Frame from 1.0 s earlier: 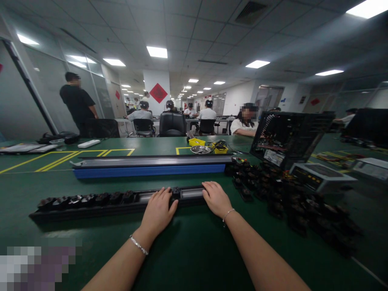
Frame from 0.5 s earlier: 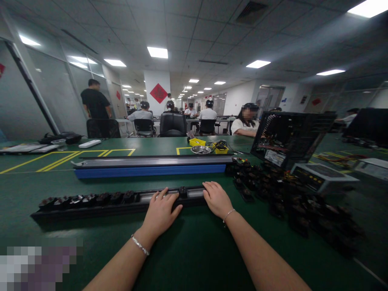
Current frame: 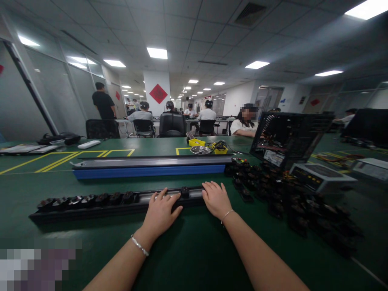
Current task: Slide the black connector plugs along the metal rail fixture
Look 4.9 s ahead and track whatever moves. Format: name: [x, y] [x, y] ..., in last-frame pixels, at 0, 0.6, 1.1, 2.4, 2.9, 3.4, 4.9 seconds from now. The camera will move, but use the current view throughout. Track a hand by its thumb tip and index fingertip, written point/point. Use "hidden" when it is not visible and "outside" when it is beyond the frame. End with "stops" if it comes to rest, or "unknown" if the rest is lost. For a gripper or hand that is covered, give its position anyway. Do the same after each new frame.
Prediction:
black connector plug: [185, 192] [187, 191] [189, 192] [194, 191] [197, 191] [199, 190] [203, 189]
right hand: [204, 190]/[202, 184] [187, 195]/[185, 186] [187, 194]/[187, 187] [194, 193]/[192, 187] [195, 192]/[195, 185] [197, 191]/[196, 187] [199, 191]/[202, 187]

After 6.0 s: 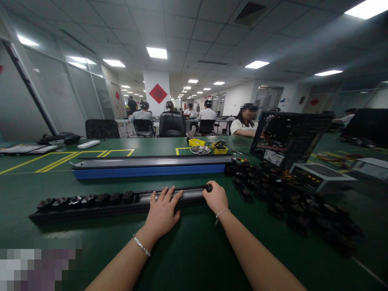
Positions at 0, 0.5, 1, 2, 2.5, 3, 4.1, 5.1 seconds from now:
black connector plug: [209, 188] [212, 187] [214, 187] [236, 187] [234, 187] [237, 186] hidden hidden
black connector plug: [128, 196] [128, 196] [128, 196] [128, 196] [128, 196] [128, 196] hidden [141, 194]
right hand: [206, 190]/[206, 186] [210, 190]/[209, 182] [211, 190]/[210, 184] [234, 191]/[233, 186] [233, 189]/[231, 184] [238, 187]/[234, 184] [204, 190]/[201, 183] [204, 189]/[202, 183]

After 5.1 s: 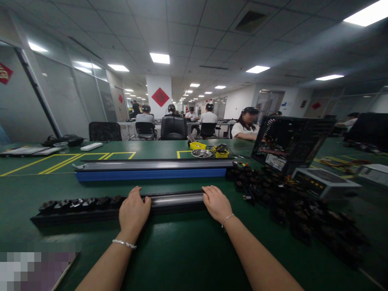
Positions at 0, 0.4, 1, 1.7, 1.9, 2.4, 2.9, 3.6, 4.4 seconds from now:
black connector plug: [142, 197] [142, 198] [144, 198] [148, 198] [150, 198] [151, 197] [153, 197] [157, 197] [164, 197]
left hand: [145, 196]/[140, 187] [149, 196]/[134, 187] [149, 197]/[142, 191] [153, 198]/[147, 188] [154, 197]/[145, 186] [156, 199]/[148, 191] [159, 200]/[151, 190] [163, 200]/[152, 190] [167, 203]/[160, 190]

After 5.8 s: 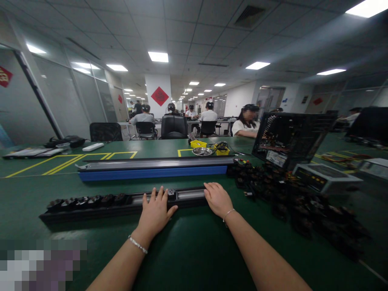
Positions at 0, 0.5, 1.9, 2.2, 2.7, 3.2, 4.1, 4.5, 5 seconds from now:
black connector plug: [172, 194] [173, 194] [183, 193] [184, 192] [185, 192] [187, 192] [190, 193] stops
left hand: [175, 205]/[168, 190] [175, 206]/[170, 194] [180, 213]/[180, 192] [179, 209]/[179, 192] [180, 210]/[181, 193] [180, 211]/[180, 194] [179, 208]/[177, 189] stops
right hand: [206, 190]/[204, 184] [206, 190]/[204, 184] [205, 190]/[203, 185] [192, 199]/[189, 185] [185, 206]/[181, 192] [188, 205]/[182, 193] [191, 203]/[186, 192] [192, 203]/[187, 192] [189, 198]/[188, 193]

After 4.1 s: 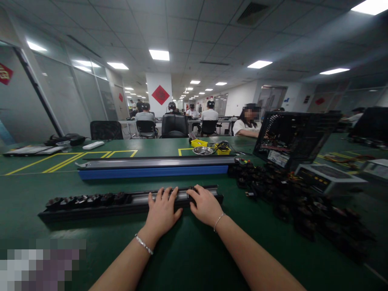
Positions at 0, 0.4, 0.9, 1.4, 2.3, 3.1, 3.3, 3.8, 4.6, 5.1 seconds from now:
black connector plug: [191, 192] [192, 192] [194, 192] [196, 191] [197, 190] [199, 190] [200, 190] [202, 190] [206, 188] [208, 188]
right hand: [192, 203]/[187, 192] [192, 203]/[188, 192] [190, 198]/[188, 192] [190, 202]/[189, 194] [195, 192]/[195, 185] [197, 191]/[197, 189] [198, 191]/[199, 188] [200, 192]/[200, 188] [204, 191]/[206, 188] [207, 192]/[207, 185]

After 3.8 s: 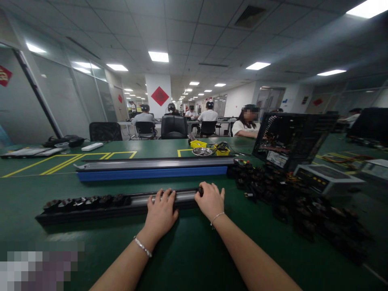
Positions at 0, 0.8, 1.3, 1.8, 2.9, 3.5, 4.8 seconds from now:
black connector plug: [201, 191] [205, 190] [207, 189] [210, 188] [231, 188] [238, 188] hidden
right hand: [199, 193]/[199, 190] [203, 192]/[205, 189] [206, 193]/[206, 186] [209, 192]/[210, 184] [228, 192]/[229, 186] [238, 193]/[235, 190] [200, 202]/[202, 186]

